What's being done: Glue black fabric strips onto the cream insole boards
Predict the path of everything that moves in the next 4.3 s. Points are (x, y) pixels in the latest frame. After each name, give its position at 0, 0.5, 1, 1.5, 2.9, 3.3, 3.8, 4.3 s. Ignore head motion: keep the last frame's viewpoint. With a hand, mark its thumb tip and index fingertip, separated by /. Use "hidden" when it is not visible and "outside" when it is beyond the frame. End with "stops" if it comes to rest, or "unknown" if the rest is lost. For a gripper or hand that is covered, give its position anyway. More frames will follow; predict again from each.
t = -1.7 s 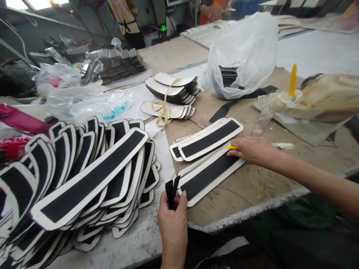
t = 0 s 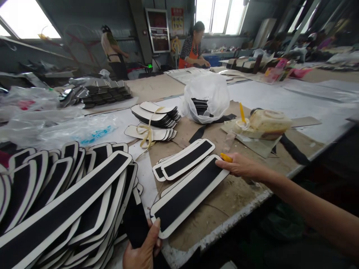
yellow-handled glue brush: (231, 161) (239, 170) (245, 178) (244, 186) (245, 189) (242, 187) (243, 188) (239, 178)
bunch of black fabric strips: (136, 226) (133, 239) (135, 244) (137, 249) (141, 242) (142, 241) (141, 240) (142, 228)
cream insole board with black strip: (190, 195) (191, 201) (195, 201) (198, 205) (196, 208) (193, 209) (193, 209) (192, 199)
left hand: (158, 218)/(151, 225) (159, 226)/(150, 233) (154, 231)/(153, 237) (156, 234)/(154, 229) (161, 231)/(157, 234) (160, 229)/(157, 231) (160, 230)/(157, 232) (156, 216)/(162, 242)
right hand: (214, 163)/(228, 167) (219, 169)/(228, 174) (223, 174)/(235, 177) (223, 179)/(236, 184) (228, 177)/(228, 182) (219, 186)/(228, 185) (222, 187)/(230, 185) (222, 165)/(229, 172)

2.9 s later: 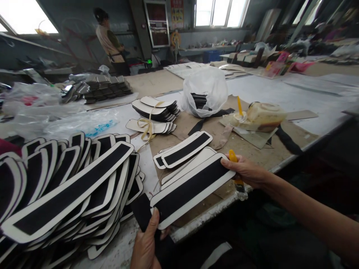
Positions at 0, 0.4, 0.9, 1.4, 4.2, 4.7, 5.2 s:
yellow-handled glue brush: (237, 172) (234, 170) (235, 171) (232, 163) (275, 114) (200, 185) (221, 170)
bunch of black fabric strips: (144, 217) (145, 217) (144, 216) (145, 204) hidden (159, 207) (160, 208)
cream insole board with black strip: (193, 190) (190, 191) (190, 191) (189, 181) (182, 151) stops
left hand: (161, 207)/(158, 212) (160, 207)/(158, 210) (161, 207)/(158, 211) (157, 195)/(162, 216) unknown
right hand: (221, 162)/(222, 167) (214, 170)/(222, 170) (216, 170)/(224, 170) (216, 151)/(223, 159) (279, 104)/(274, 110) (202, 176)/(201, 181) (220, 167)/(220, 168)

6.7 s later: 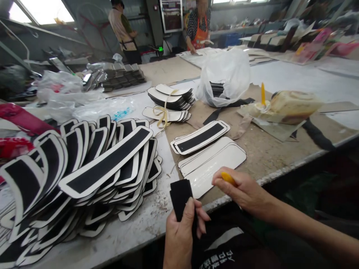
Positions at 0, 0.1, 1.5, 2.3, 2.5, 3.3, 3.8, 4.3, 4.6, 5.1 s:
yellow-handled glue brush: (230, 182) (226, 196) (246, 159) (201, 167) (201, 166) (249, 146) (248, 147) (248, 148) (254, 145) (256, 152)
bunch of black fabric strips: (182, 202) (197, 204) (173, 198) (176, 190) (177, 189) (177, 186) (177, 186) (182, 185) (180, 183) (178, 188)
cream insole board: (216, 169) (216, 169) (216, 169) (216, 169) (216, 169) (216, 169) (216, 169) (216, 169) (212, 177) (210, 176)
black fabric strip: hidden hidden (253, 175) (215, 176) (215, 175) (214, 172) stops
left hand: (194, 197)/(200, 206) (206, 200)/(215, 212) (185, 189)/(186, 196) (187, 185)/(187, 194) (188, 185)/(188, 192) (190, 183)/(187, 191) (192, 182)/(188, 193) (193, 183)/(188, 193) (192, 182)/(188, 197) (191, 185)/(185, 199)
right hand: (218, 183)/(220, 190) (206, 194)/(212, 199) (238, 167)/(244, 172) (195, 181)/(196, 179) (194, 180)/(196, 179) (234, 153)/(238, 156) (234, 152)/(233, 153) (234, 151)/(233, 153) (241, 144)/(243, 147) (244, 150)/(241, 152)

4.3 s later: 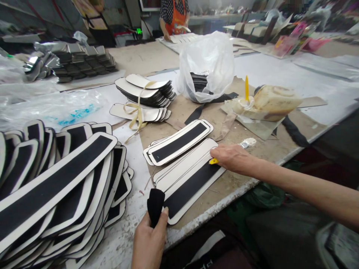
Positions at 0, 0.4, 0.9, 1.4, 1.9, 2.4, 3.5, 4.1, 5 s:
yellow-handled glue brush: (231, 152) (237, 149) (239, 158) (240, 160) (252, 178) (256, 180) (257, 187) (261, 191) (223, 133)
bunch of black fabric strips: (155, 208) (152, 208) (149, 216) (129, 232) (112, 245) (122, 238) (129, 238) (130, 235) (123, 167)
cream insole board: (192, 188) (195, 186) (193, 191) (184, 200) (186, 203) (190, 201) (191, 204) (196, 202) (175, 146)
black fabric strip: (192, 188) (194, 186) (192, 188) (187, 193) (186, 199) (190, 196) (190, 200) (195, 200) (175, 146)
left hand: (168, 205)/(164, 217) (167, 205)/(162, 225) (165, 211)/(158, 228) (150, 221)/(144, 227) (143, 230)/(136, 233) (144, 226)/(144, 226) (150, 224)/(146, 219) (151, 222)/(147, 212) (142, 163)/(136, 177)
right hand: (216, 157)/(216, 158) (224, 149)/(226, 151) (227, 156)/(224, 157) (226, 158)/(225, 160) (221, 163)/(231, 166) (228, 166)/(238, 168) (230, 171)/(237, 175) (239, 171)/(243, 174) (200, 122)/(210, 125)

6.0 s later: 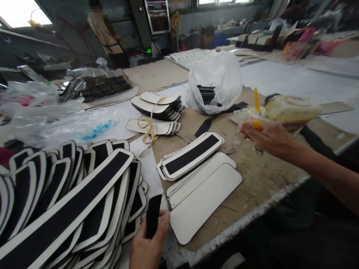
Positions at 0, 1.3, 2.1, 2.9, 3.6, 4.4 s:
yellow-handled glue brush: hidden (253, 188) (237, 235) (245, 214) outside (274, 236)
bunch of black fabric strips: (153, 218) (170, 234) (169, 233) (170, 232) outside outside
left hand: (168, 211)/(163, 213) (180, 233)/(180, 253) (179, 232)/(183, 252) (178, 231)/(181, 249) outside outside

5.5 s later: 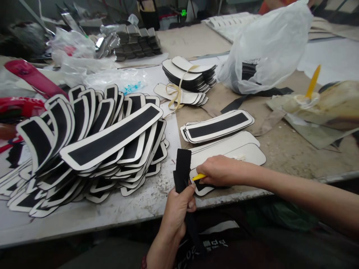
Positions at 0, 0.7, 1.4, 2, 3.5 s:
yellow-handled glue brush: (213, 170) (273, 162) (280, 158) (279, 156) (306, 184)
bunch of black fabric strips: (183, 178) (182, 174) (184, 173) (184, 172) (172, 185)
cream insole board: (230, 166) (230, 166) (230, 166) (230, 166) (232, 184)
black fabric strip: (227, 182) (223, 175) (222, 172) (222, 172) (232, 183)
left hand: (197, 183)/(192, 186) (196, 179)/(189, 188) (199, 178)/(190, 190) (200, 179)/(191, 192) (187, 190)/(177, 201)
right hand: (203, 182)/(204, 177) (251, 166)/(255, 170) (251, 157)/(256, 158) (249, 157)/(255, 157) (273, 166)/(285, 174)

